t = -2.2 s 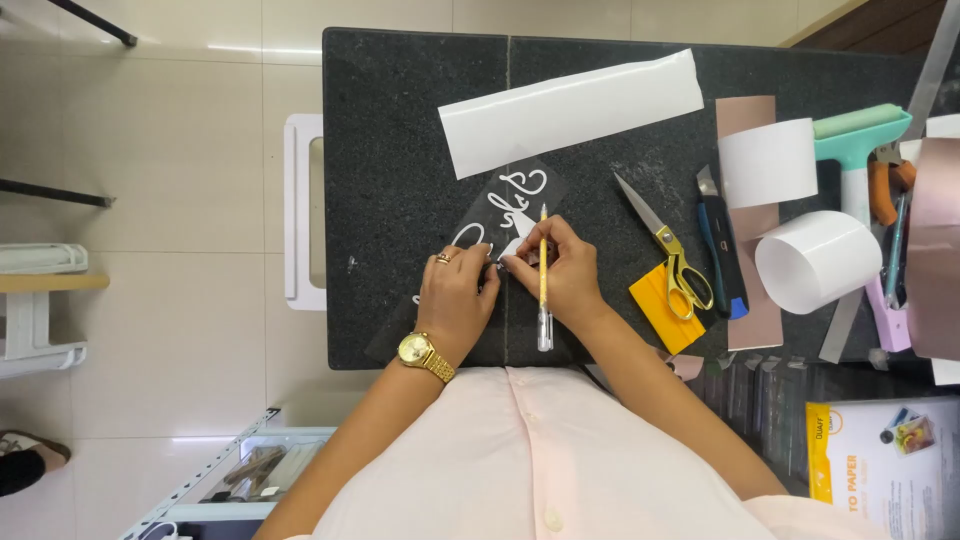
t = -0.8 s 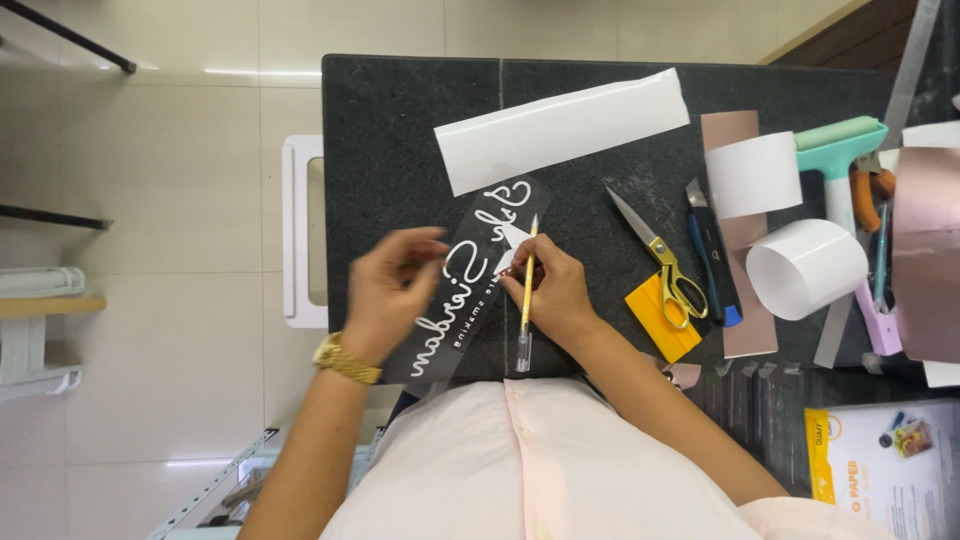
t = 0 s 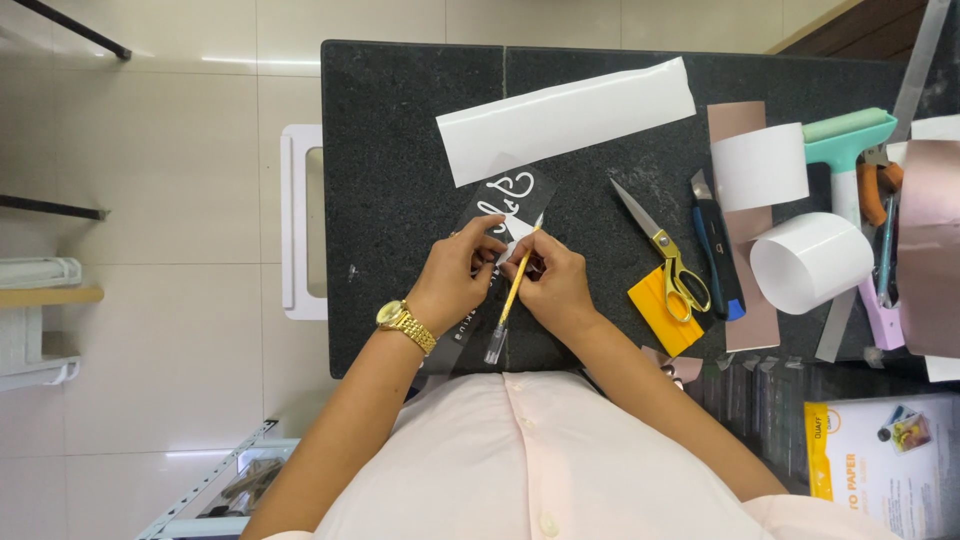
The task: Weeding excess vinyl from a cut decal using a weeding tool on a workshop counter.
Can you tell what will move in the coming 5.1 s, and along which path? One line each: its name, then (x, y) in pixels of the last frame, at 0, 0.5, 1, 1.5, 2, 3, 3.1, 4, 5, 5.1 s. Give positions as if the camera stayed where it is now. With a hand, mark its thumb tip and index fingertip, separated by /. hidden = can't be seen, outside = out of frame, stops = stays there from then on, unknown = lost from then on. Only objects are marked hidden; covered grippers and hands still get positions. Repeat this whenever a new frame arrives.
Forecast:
left hand: (486, 269)/(503, 222) (483, 268)/(501, 217) (483, 270)/(498, 217) (483, 270)/(498, 217) (483, 269)/(497, 217) (491, 266)/(497, 221) (491, 265)/(497, 220) (487, 265)/(499, 222) (455, 233)/(456, 201) (461, 256)/(476, 248)

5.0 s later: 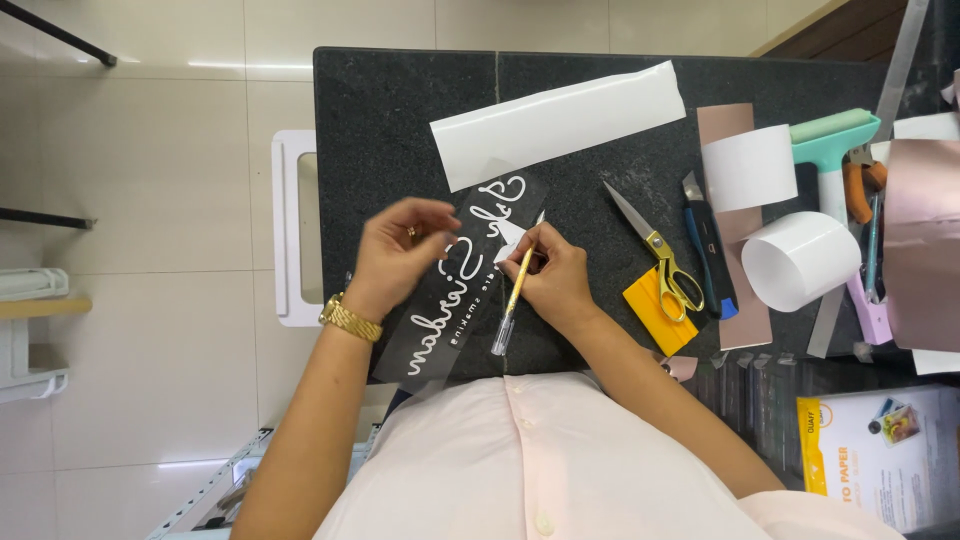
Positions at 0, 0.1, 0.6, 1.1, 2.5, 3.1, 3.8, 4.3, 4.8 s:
left hand: (451, 238)/(451, 206) (457, 261)/(472, 253) (401, 268)/(416, 249) (464, 299)/(480, 288) (488, 272)/(474, 247) (490, 273)/(476, 249) (487, 271)/(488, 240) (485, 271)/(488, 237) (479, 273)/(493, 240)

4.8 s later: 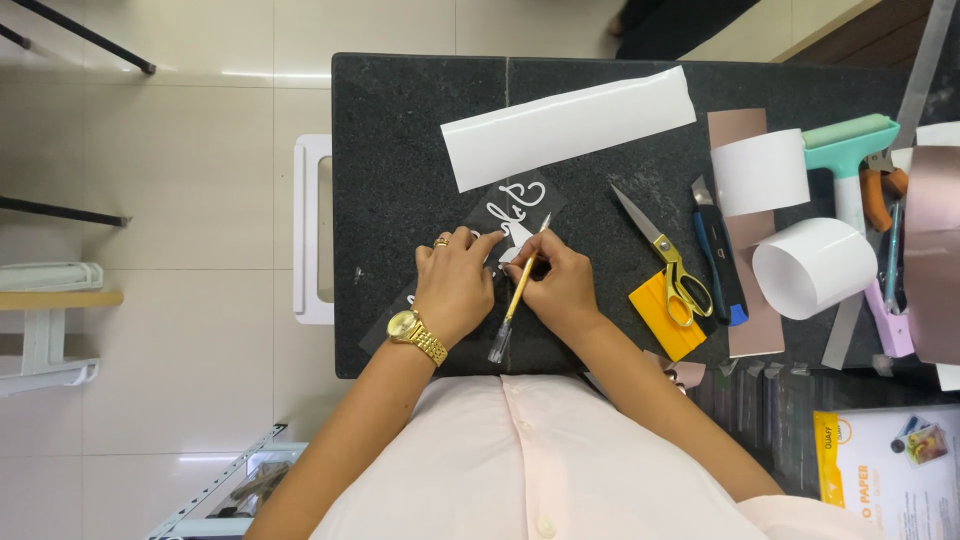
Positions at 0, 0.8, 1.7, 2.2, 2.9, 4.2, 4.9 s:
yellow pen-style weeding tool: (521, 288) (516, 282) (515, 270) (521, 273) stops
right hand: (509, 269)/(522, 259) (504, 266)/(517, 256) (500, 259)/(517, 241) (503, 257)/(527, 240) (507, 263)/(527, 246) (504, 263)/(530, 245) (506, 255)/(532, 239)

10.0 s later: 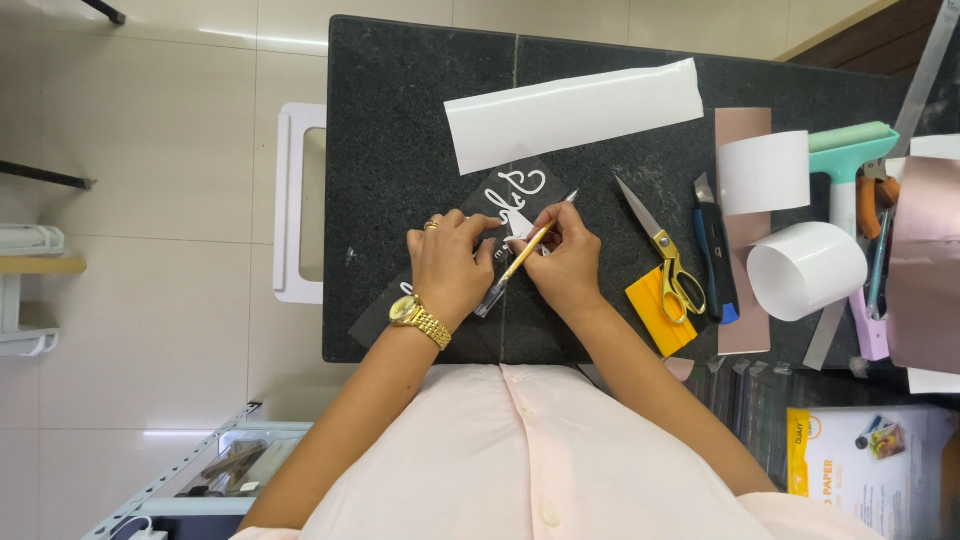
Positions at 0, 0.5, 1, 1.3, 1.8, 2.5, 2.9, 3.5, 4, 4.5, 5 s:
left hand: (490, 245)/(495, 229) (499, 248)/(496, 228) (500, 249)/(497, 229) (502, 249)/(497, 229) (504, 250)/(498, 228) (496, 244)/(499, 228) (497, 245)/(498, 229) (484, 222)/(503, 225) (495, 242)/(498, 227) stops

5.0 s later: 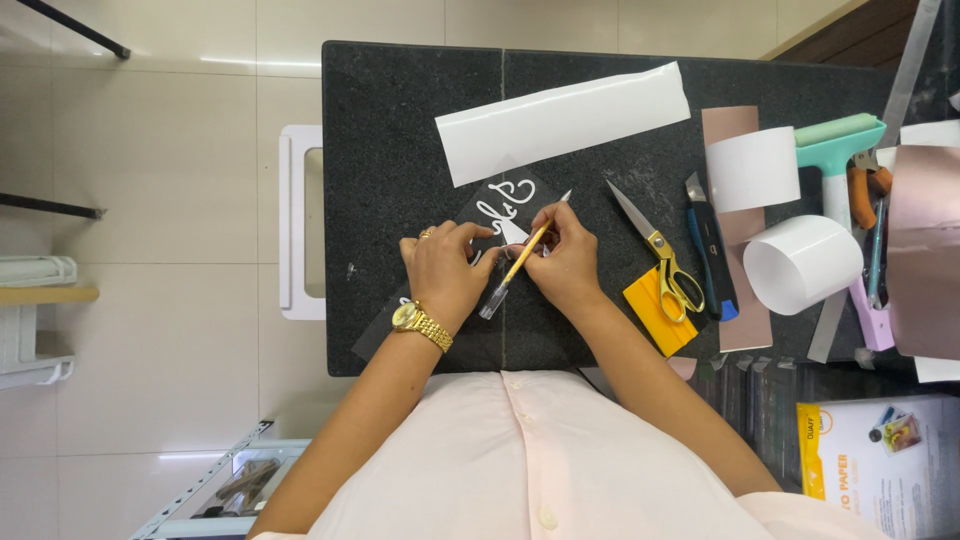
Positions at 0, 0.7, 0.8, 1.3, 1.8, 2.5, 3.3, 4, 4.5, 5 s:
right hand: (511, 248)/(539, 227) (511, 249)/(541, 227) (511, 249)/(541, 227) (508, 247)/(534, 227) (509, 251)/(525, 238) (507, 252)/(522, 236) (508, 248)/(522, 238) (510, 250)/(529, 236) stops

